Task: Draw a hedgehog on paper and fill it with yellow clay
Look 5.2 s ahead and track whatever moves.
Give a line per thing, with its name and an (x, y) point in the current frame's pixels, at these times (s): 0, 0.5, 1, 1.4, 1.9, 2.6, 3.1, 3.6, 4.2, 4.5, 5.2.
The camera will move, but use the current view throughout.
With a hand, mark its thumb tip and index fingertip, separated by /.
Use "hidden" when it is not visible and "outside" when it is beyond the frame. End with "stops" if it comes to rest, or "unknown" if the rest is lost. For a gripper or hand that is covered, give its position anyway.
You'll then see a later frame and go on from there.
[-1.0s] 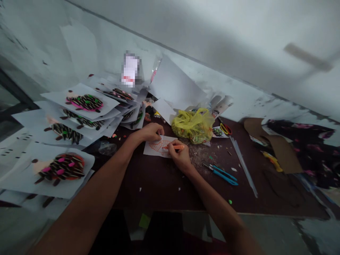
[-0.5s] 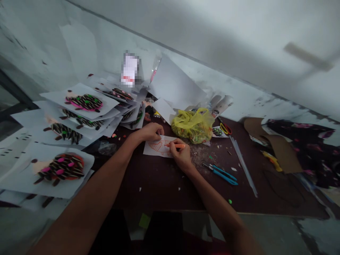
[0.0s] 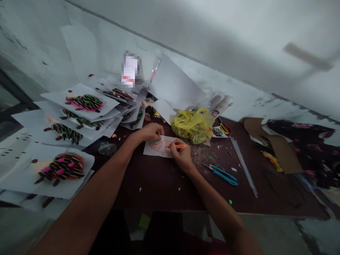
orange marker: (177, 147) (178, 145) (178, 145) (182, 144) (180, 145) (183, 144) (182, 145) (185, 143) (183, 144) (183, 144) (173, 148)
right hand: (171, 143)/(170, 150) (173, 142)/(173, 148) (173, 142)/(173, 149) (177, 141)/(176, 147) (175, 141)/(175, 148) (179, 141)/(178, 147) (177, 143)/(177, 149) (181, 141)/(180, 147) (179, 142)/(180, 148) (179, 142)/(180, 149) (167, 144)/(167, 151)

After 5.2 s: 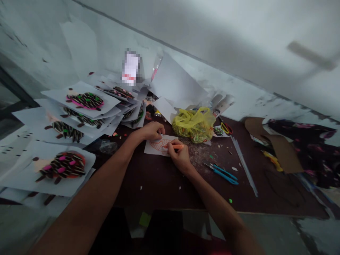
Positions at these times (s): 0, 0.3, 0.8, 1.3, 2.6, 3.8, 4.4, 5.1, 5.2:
orange marker: (174, 147) (175, 147) (176, 147) (177, 145) (178, 145) (183, 143) (182, 144) (185, 143) (185, 143)
right hand: (168, 143)/(168, 150) (169, 143)/(168, 149) (170, 143)/(170, 150) (172, 143)/(171, 149) (173, 143)/(174, 150) (179, 141)/(178, 147) (178, 142)/(179, 148) (180, 142)/(180, 147) (181, 141)/(181, 147)

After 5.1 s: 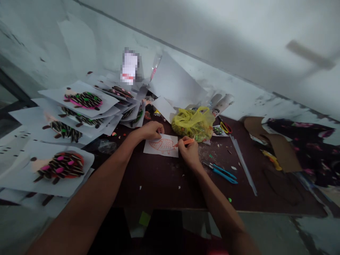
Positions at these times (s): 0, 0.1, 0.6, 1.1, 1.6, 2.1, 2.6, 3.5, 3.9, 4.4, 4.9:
orange marker: (185, 142) (185, 142) (183, 144) (186, 142) (174, 147) (173, 148) (176, 146) (174, 148) (177, 146) (177, 147) (180, 145)
right hand: (180, 141)/(179, 147) (180, 141)/(180, 147) (179, 141)/(179, 148) (182, 139)/(181, 146) (167, 144)/(167, 150) (166, 144)/(166, 151) (169, 143)/(169, 150) (169, 144)/(169, 151) (171, 143)/(172, 150) (171, 143)/(172, 151) (175, 142)/(174, 149)

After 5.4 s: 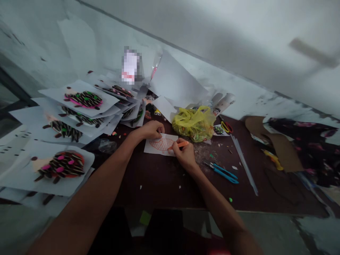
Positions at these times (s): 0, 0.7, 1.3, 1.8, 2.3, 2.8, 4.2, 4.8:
orange marker: (179, 145) (181, 144) (181, 145) (183, 144) (182, 144) (190, 140) (182, 139) hidden
left hand: (158, 136)/(162, 135) (158, 135)/(162, 135) (158, 136)/(162, 135) (158, 136)/(162, 135) (158, 136)/(162, 135) (158, 135)/(162, 135) (159, 131)/(162, 134) (153, 119)/(159, 117)
right hand: (174, 143)/(174, 150) (176, 141)/(177, 148) (176, 142)/(176, 149) (179, 141)/(179, 148) (178, 141)/(178, 148) (185, 138)/(185, 146) (181, 142)/(185, 143) (184, 135)/(184, 144)

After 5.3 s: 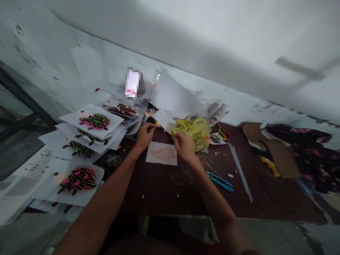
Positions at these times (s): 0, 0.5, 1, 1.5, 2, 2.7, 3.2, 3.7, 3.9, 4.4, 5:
peach clay packet: (147, 115) (147, 115) (147, 115) (152, 113) (157, 111) (162, 132) (162, 135) (158, 136) stops
left hand: (154, 129)/(156, 128) (147, 125)/(149, 124) (151, 129)/(156, 126) (155, 132)/(159, 132) (159, 129)/(158, 120) (163, 129)/(160, 129) (165, 131)/(162, 132) (163, 131)/(160, 131) (165, 130)/(163, 132) (166, 131)/(164, 132) (166, 133)/(162, 134)
right hand: (174, 137)/(172, 137) (154, 128)/(153, 128) (156, 115)/(155, 118) (150, 110)/(148, 111) (167, 109)/(166, 112) (169, 131)/(168, 134) (166, 134)/(166, 138) (164, 137)/(165, 136) (166, 135)/(168, 138) (166, 135)/(161, 135) (164, 136)/(161, 132)

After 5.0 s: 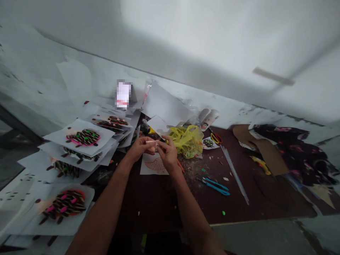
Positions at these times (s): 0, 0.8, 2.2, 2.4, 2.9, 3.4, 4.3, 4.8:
small pinch of peach clay: hidden hidden (159, 144) (160, 144) (154, 142) (146, 140) (130, 151) hidden
left hand: (158, 142)/(155, 144) (158, 144)/(155, 140) (151, 138)/(157, 137) (162, 141)/(161, 146) (155, 138)/(153, 140) (148, 141)/(147, 143) (124, 156)/(123, 151) (121, 141)/(126, 143)
right hand: (157, 146)/(154, 141) (156, 146)/(153, 143) (158, 144)/(159, 144) (160, 143)/(159, 145) (156, 143)/(154, 144) (149, 139)/(147, 140) (130, 144)/(130, 151) (120, 152)/(120, 157)

